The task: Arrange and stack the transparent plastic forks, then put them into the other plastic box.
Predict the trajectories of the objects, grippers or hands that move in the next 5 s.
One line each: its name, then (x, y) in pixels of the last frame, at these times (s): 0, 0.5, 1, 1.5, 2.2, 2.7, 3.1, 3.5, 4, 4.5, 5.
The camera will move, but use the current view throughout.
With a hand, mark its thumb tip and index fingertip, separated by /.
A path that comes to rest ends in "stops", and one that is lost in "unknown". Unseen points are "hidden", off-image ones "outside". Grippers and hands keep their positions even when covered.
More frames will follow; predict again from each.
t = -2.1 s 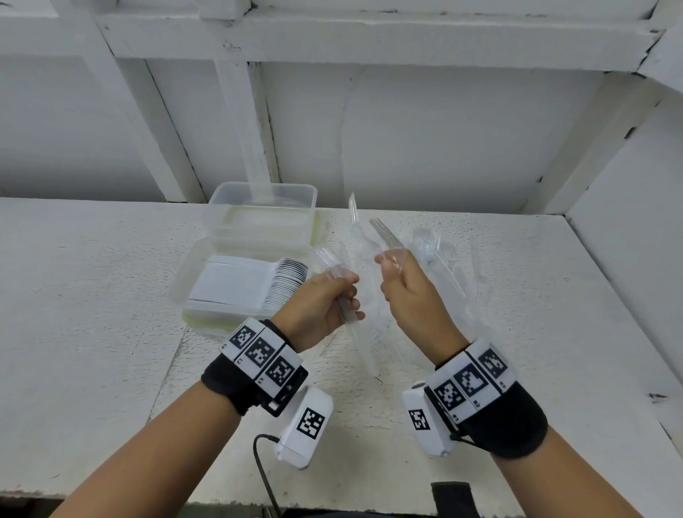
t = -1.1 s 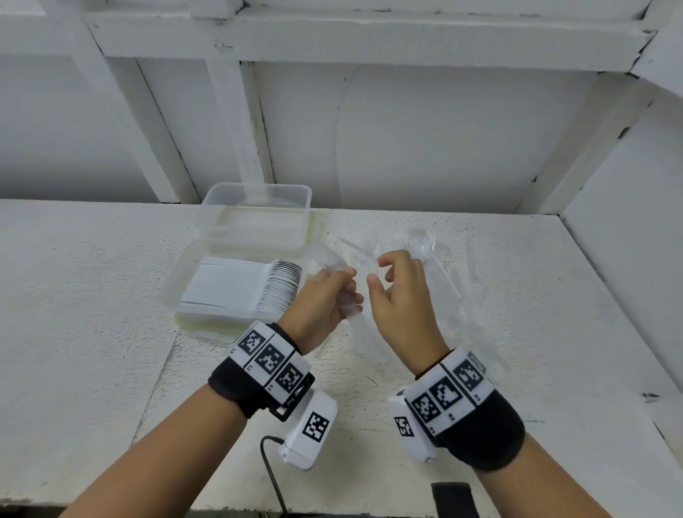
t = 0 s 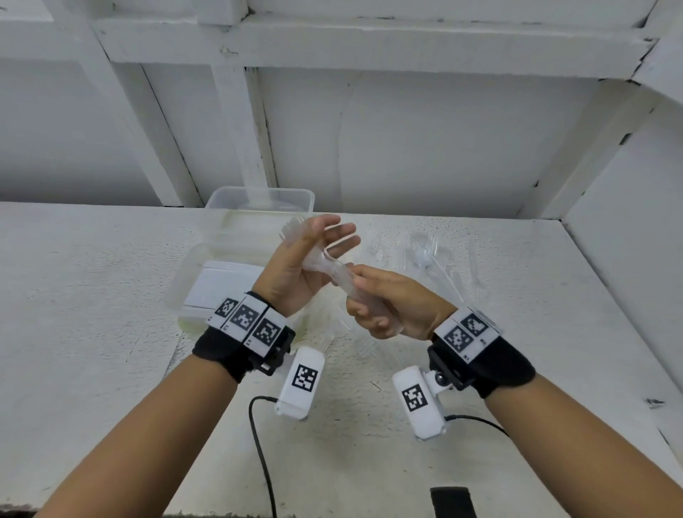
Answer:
stack of clear plastic forks: (334, 271) (293, 228) (256, 178) (245, 223) (243, 227) hidden hidden hidden hidden hidden hidden
left hand: (331, 222)/(343, 221) (267, 177)/(276, 207) (223, 139)/(246, 178) (210, 207)/(206, 216) (211, 205)/(208, 212) (285, 209)/(293, 212) (376, 336)/(376, 312) (366, 327)/(361, 320) (397, 349)/(373, 324) (380, 345)/(373, 350) (357, 290)/(372, 315)
right hand: (351, 277)/(335, 280) (300, 242)/(309, 219) (267, 183)/(271, 175) (260, 224)/(264, 218) (263, 221)/(254, 225) (342, 251)/(331, 250) (405, 352)/(397, 332) (400, 361)/(397, 346) (433, 393)/(430, 366) (430, 361)/(433, 359) (442, 312)/(440, 292)

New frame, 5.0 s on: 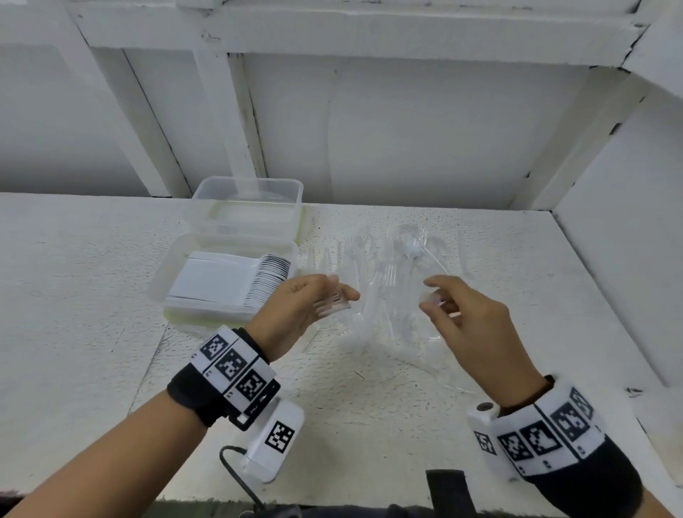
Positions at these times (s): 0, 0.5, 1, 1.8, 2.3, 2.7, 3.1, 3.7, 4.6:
stack of clear plastic forks: (329, 307) (358, 308) (358, 311) (325, 309) (349, 308) (331, 317) (299, 311) (290, 309) (310, 319)
few clear plastic forks: (433, 299) (445, 264) (445, 297) (407, 310) (431, 341) (423, 342) (379, 325) (380, 320) (374, 262)
left hand: (337, 280)/(352, 305) (370, 311)/(356, 310) (362, 313)/(353, 322) (340, 315)/(327, 323) (363, 327)/(343, 327) (338, 301)/(338, 309) (309, 289)/(316, 298) (303, 290)/(310, 304) (326, 305)/(345, 315)
right hand: (422, 302)/(421, 283) (457, 249)/(444, 245) (431, 293)/(423, 284) (395, 308)/(410, 314) (414, 328)/(409, 337) (395, 321)/(394, 340) (365, 315)/(370, 326) (373, 305)/(382, 310) (344, 260)/(350, 260)

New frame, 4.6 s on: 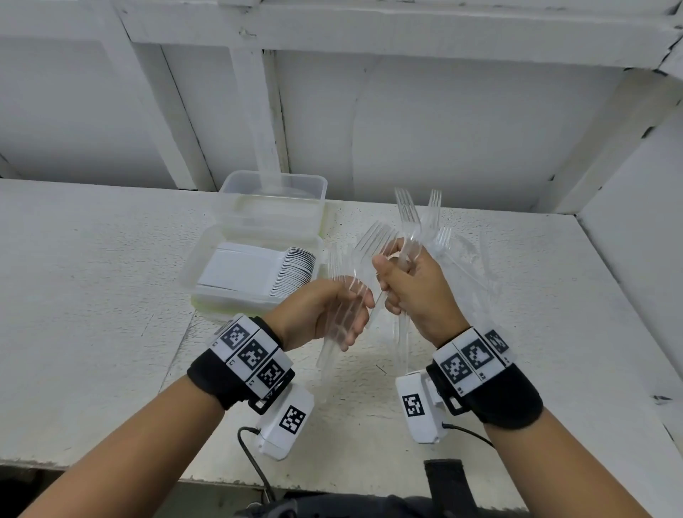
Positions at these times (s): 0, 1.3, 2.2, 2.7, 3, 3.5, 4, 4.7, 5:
stack of clear plastic forks: (340, 310) (357, 295) (340, 289) (332, 281) (322, 281) (336, 277) (342, 276) (342, 267) (339, 260)
few clear plastic forks: (404, 256) (391, 252) (379, 273) (380, 279) (390, 270) (364, 291) hidden hidden hidden
left hand: (356, 296)/(375, 307) (365, 261)/(381, 261) (359, 247)/(356, 258) (338, 236)/(337, 239) (327, 226)/(322, 239) (345, 240)/(342, 242) (341, 226)/(343, 247) (333, 218)/(348, 236) (334, 219)/(334, 230)
right hand: (375, 254)/(380, 254) (356, 260)/(377, 249) (351, 287)/(352, 317) (359, 288)/(356, 292) (371, 268)/(382, 265) (363, 272)/(355, 278) (363, 268)/(356, 262) (342, 286)/(335, 250) (344, 276)/(332, 240)

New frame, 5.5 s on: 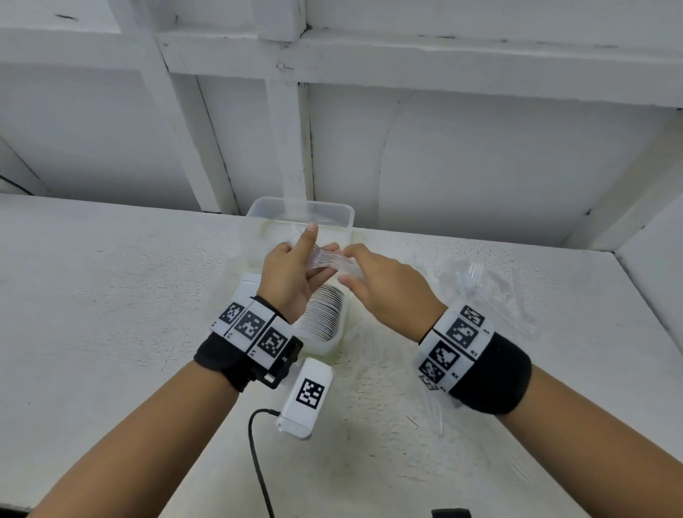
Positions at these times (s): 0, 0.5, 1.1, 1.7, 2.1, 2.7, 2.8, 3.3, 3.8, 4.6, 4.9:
stack of clear plastic forks: (334, 261) (297, 197) (286, 236) hidden hidden hidden hidden hidden hidden hidden hidden
few clear plastic forks: hidden hidden hidden hidden hidden hidden hidden hidden (443, 443) (518, 393) (500, 371)
left hand: (313, 222)/(317, 242) (246, 174)/(244, 192) (248, 216)/(247, 224) (246, 200)/(239, 212) (319, 258)/(326, 260) (412, 393)/(432, 367) (396, 408)/(419, 385) (385, 409)/(396, 403) (365, 399)/(383, 366) (438, 386)/(421, 386) (414, 374)/(408, 388)
right hand: (338, 268)/(339, 246) (310, 194)/(311, 193) (294, 237)/(304, 231) (308, 219)/(297, 219) (389, 293)/(379, 282) (455, 415)/(446, 387) (459, 426)/(449, 393) (473, 416)/(467, 416) (450, 438)/(449, 446) (513, 371)/(507, 343) (484, 353)/(474, 357)

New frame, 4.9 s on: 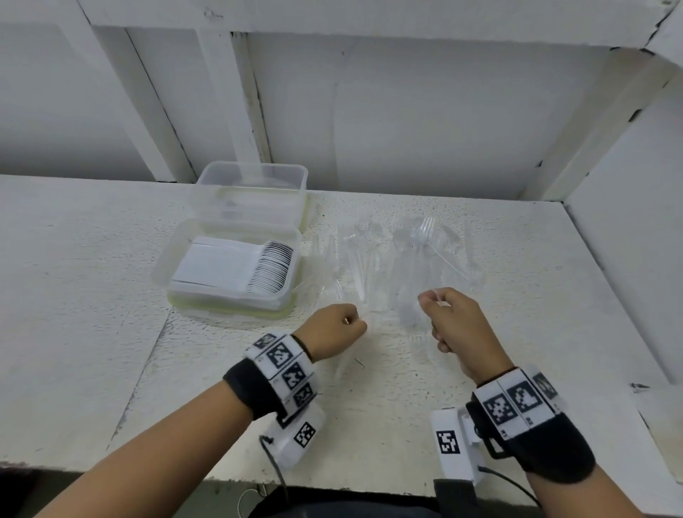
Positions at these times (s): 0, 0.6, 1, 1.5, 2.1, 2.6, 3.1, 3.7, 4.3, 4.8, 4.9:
stack of clear plastic forks: (347, 326) (303, 327) (317, 305) (339, 269) (364, 285) (349, 279) (291, 274) (316, 276) (328, 266) (324, 285) (322, 287)
few clear plastic forks: (435, 310) (417, 290) (406, 277) (410, 281) (449, 289) (420, 262) (407, 252) (390, 238) (384, 237) (375, 249) (372, 248)
left hand: (360, 320)/(353, 332) (309, 322)/(312, 328) (321, 301)/(328, 307) (360, 270)/(365, 276) (380, 294)/(364, 303) (352, 277)/(350, 286) (301, 271)/(307, 274) (323, 276)/(337, 275) (333, 257)/(346, 276) (327, 261)/(340, 290) (327, 263)/(336, 291)
right hand: (420, 294)/(414, 299) (350, 264)/(360, 268) (400, 249)/(396, 257) (387, 269)/(378, 271) (432, 289)/(429, 273) (414, 253)/(400, 260) (346, 270)/(357, 270) (371, 226)/(371, 246) (361, 237)/(365, 250) (356, 241)/(346, 249) (352, 243)/(344, 248)

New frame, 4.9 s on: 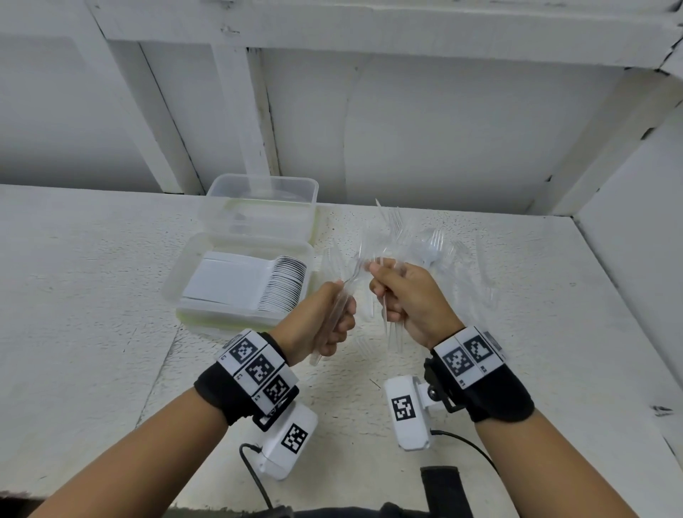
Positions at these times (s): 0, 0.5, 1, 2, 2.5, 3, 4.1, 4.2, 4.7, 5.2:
stack of clear plastic forks: (338, 307) (339, 293) (350, 306) (342, 298) (348, 309) (352, 303) (351, 314) (346, 309) (350, 313) (335, 317)
few clear plastic forks: (391, 267) (409, 253) (398, 257) (388, 268) (377, 276) (376, 276) (362, 271) (366, 271) (366, 274) hidden
left hand: (343, 281)/(353, 311) (342, 279)/(360, 273) (351, 296)/(374, 290) (354, 271)/(360, 280) (355, 282)/(368, 287) (362, 281)/(364, 284) (365, 288)/(376, 287) (361, 291)/(369, 288) (362, 291)/(367, 283) (350, 285)/(358, 293)
right hand: (370, 262)/(361, 267) (383, 252)/(388, 260) (370, 254)/(375, 263) (370, 275)/(374, 275) (369, 275)/(359, 283) (375, 272)/(365, 270) (357, 276)/(356, 272) (367, 271)/(367, 274) (362, 271)/(364, 277) (376, 274)/(382, 262)

